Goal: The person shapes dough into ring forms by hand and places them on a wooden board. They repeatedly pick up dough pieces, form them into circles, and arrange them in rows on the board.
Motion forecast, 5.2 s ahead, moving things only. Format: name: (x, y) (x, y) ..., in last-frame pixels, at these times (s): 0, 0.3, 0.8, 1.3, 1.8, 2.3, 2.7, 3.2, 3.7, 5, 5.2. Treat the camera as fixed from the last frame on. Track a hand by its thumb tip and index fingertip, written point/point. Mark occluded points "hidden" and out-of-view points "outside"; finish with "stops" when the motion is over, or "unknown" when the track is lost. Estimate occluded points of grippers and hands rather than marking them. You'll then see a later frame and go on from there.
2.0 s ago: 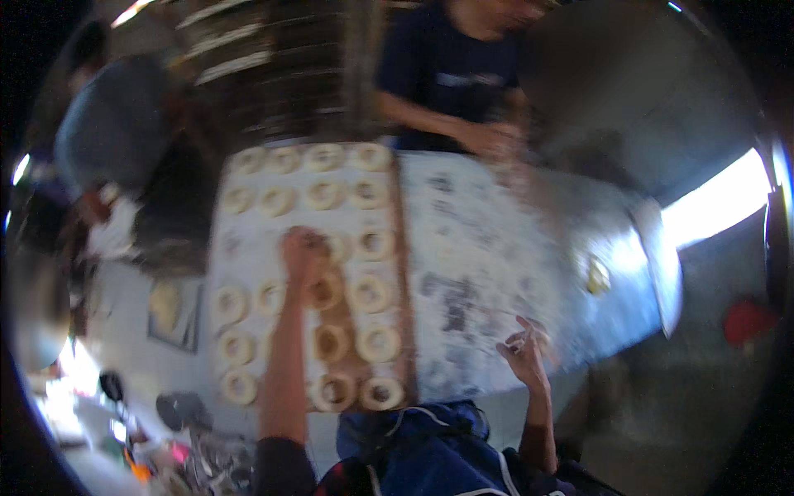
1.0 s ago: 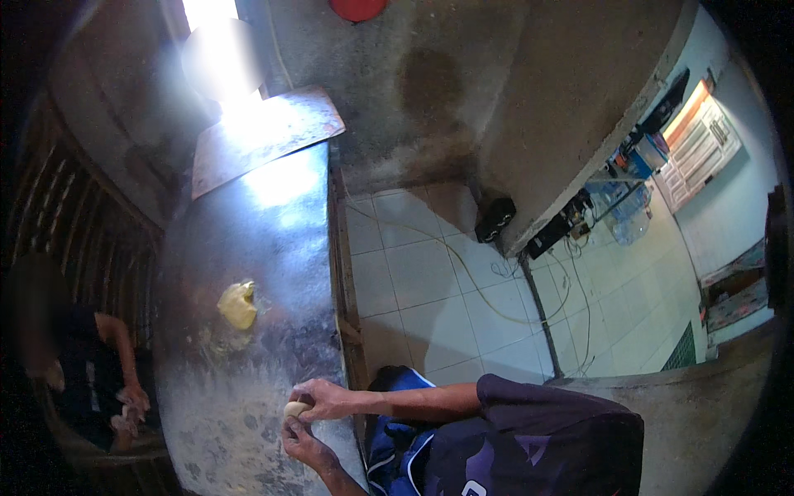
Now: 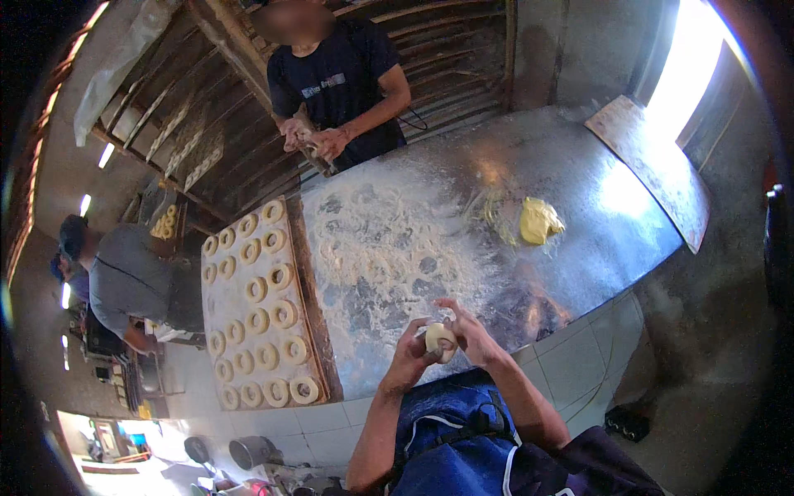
pale dough piece: (439, 339) (399, 334) (361, 335) (343, 344) (308, 346) (217, 358) (170, 355) (159, 327) (162, 314) (127, 319) (127, 319)
left hand: (441, 342)/(432, 318) (401, 318)/(399, 304) (378, 303)/(393, 306) (370, 310)/(383, 317) (339, 316)/(350, 322) (269, 334)/(286, 335) (231, 339)/(246, 341) (211, 313)/(211, 318) (210, 312)/(207, 313) (282, 408)/(279, 405) (291, 393)/(285, 389)
right hand: (441, 325)/(433, 306) (432, 295)/(426, 322) (403, 296)/(404, 315) (375, 311)/(388, 327) (350, 320)/(357, 325) (266, 336)/(289, 338) (232, 342)/(248, 343) (239, 323)/(238, 296) (391, 319)/(391, 300) (337, 376)/(335, 367) (329, 391)/(328, 380)

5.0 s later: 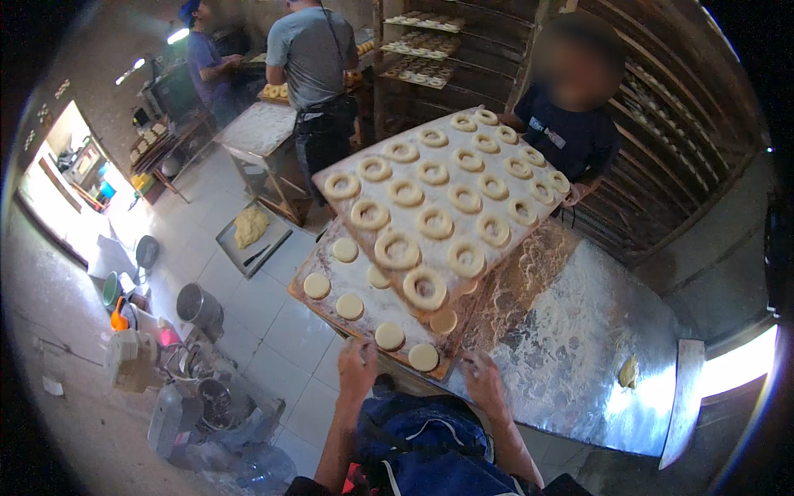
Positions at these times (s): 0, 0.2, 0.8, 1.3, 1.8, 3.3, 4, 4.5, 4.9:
pale dough piece: (423, 357) (420, 357) (433, 364) (545, 331) (554, 347) (490, 357) (457, 353) (438, 367) (432, 354)
pale dough disc: (390, 335) (385, 333) (389, 333) (539, 347) hidden (539, 343) stops
left hand: (372, 348)/(368, 341) (392, 342)/(386, 332) (399, 329)/(399, 327) (537, 347)/(535, 335) (554, 349)/(549, 345) (490, 341)/(485, 353) (438, 325)/(449, 343) (431, 344)/(435, 357) (423, 340)/(418, 331)
right hand: (465, 366)/(465, 357) (426, 368)/(432, 358) (441, 362)/(439, 347) (541, 327)/(552, 312) (551, 357)/(554, 347) (502, 347)/(494, 356) (467, 351)/(466, 367) (446, 364)/(446, 372) (451, 358)/(467, 337)

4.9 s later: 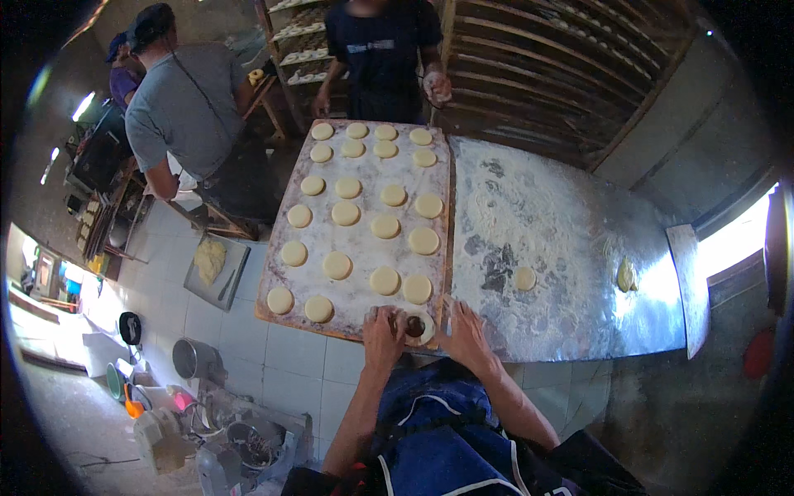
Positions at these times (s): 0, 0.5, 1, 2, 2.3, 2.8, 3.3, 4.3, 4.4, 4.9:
pale dough piece: (417, 289) (421, 282) (540, 298) (572, 294) (585, 300) (571, 290) (572, 297) (510, 303) (492, 302) (421, 279)
pale dough disc: (385, 280) (385, 280) (471, 282) (514, 294) stops
left hand: (402, 316)/(394, 308) (379, 286)/(370, 282) (472, 286)/(464, 270) (566, 293)/(561, 285) (572, 304)/(569, 286) (563, 286)/(554, 285) (565, 289)/(548, 294) (490, 287)/(490, 299) (467, 287)/(475, 300) (400, 269)/(394, 268)
right hand: (438, 324)/(446, 297) (412, 292)/(412, 279) (539, 303)/(542, 292) (567, 303)/(571, 285) (586, 299)/(577, 284) (571, 280)/(562, 305) (572, 291)/(564, 307) (514, 303)/(511, 298) (495, 305)/(491, 303) (442, 280)/(451, 250)

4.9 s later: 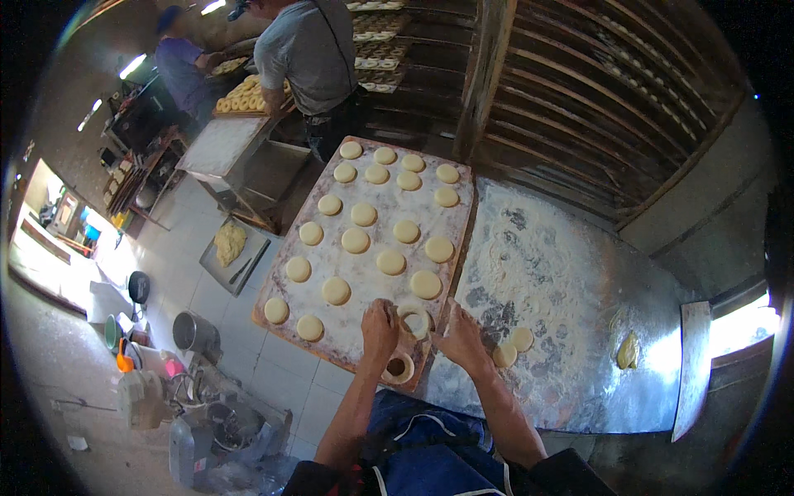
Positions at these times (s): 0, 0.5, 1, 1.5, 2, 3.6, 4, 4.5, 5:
pale dough piece: (426, 284) (424, 283) (439, 289) (540, 305) (552, 325) (554, 349) (547, 348) (513, 344) (453, 349)
pale dough disc: (336, 291) (336, 291) (337, 293) (526, 291) stops
left hand: (397, 307)/(392, 305) (405, 314)/(399, 305) (343, 293)/(335, 287) (520, 299)/(516, 281) (546, 325)/(543, 322) (551, 327)/(546, 341) (540, 328)/(536, 341) (501, 323)/(506, 338) (434, 327)/(440, 336)
right hand: (435, 327)/(451, 300) (426, 293)/(428, 270) (440, 292)/(450, 280) (545, 300)/(555, 293) (550, 331)/(559, 322) (558, 349)/(551, 349) (543, 353)/(545, 338) (518, 338)/(515, 347) (464, 343)/(455, 347)

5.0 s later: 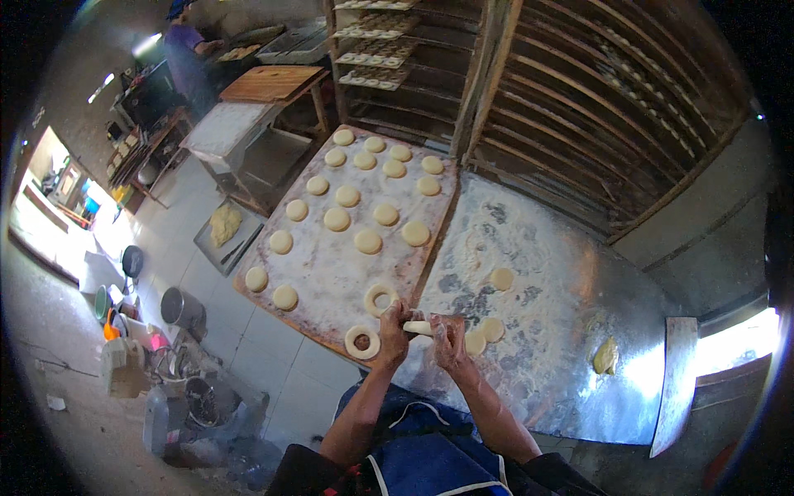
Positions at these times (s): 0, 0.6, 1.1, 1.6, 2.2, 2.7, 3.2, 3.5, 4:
pale dough piece: (418, 327) (319, 321) stops
pale dough piece: (284, 298) (284, 298) (285, 296) (365, 337) (505, 349) (518, 355) (521, 356) (506, 357) (495, 354)
pale dough piece: (256, 279) (256, 279) (256, 279) (267, 278) (442, 320) stops
left hand: (401, 305)/(407, 316) (307, 315)/(299, 313) (260, 294)/(254, 290) (278, 279)/(267, 273) (489, 345)/(488, 331) (514, 359)/(511, 354) (517, 356)/(517, 344) (503, 339)/(504, 340) (486, 333)/(486, 343)
right hand: (429, 322)/(421, 327) (343, 323)/(349, 293) (274, 304)/(284, 292) (365, 345)/(365, 331) (511, 353)/(518, 347) (519, 362)/(529, 348) (533, 344)/(519, 348) (514, 345)/(506, 358) (507, 344)/(496, 349)

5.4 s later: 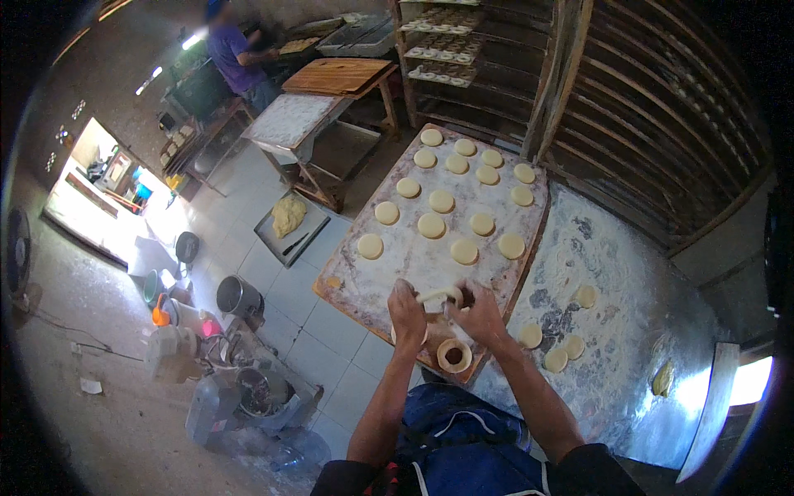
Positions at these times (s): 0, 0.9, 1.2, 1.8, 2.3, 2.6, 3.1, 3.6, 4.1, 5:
pale dough piece: (530, 335) (532, 331) (553, 343) (570, 360) (573, 365) (555, 360) (524, 353) (470, 347) (402, 336) (380, 304)
left hand: (409, 287)/(416, 297) (526, 335)/(523, 326) (552, 348)/(551, 340) (562, 358)/(561, 342) (572, 350)/(568, 350) (551, 341)/(549, 351) (512, 330)/(515, 343) (461, 326)/(463, 334) (377, 309)/(389, 321) (392, 297)/(381, 286)
right hand: (448, 308)/(458, 292) (535, 342)/(546, 331) (552, 355)/(569, 332) (590, 346)/(572, 354) (586, 350)/(571, 357) (564, 353)/(556, 355) (531, 354)/(529, 352) (481, 350)/(480, 354) (404, 335)/(408, 333) (564, 365)/(569, 348)

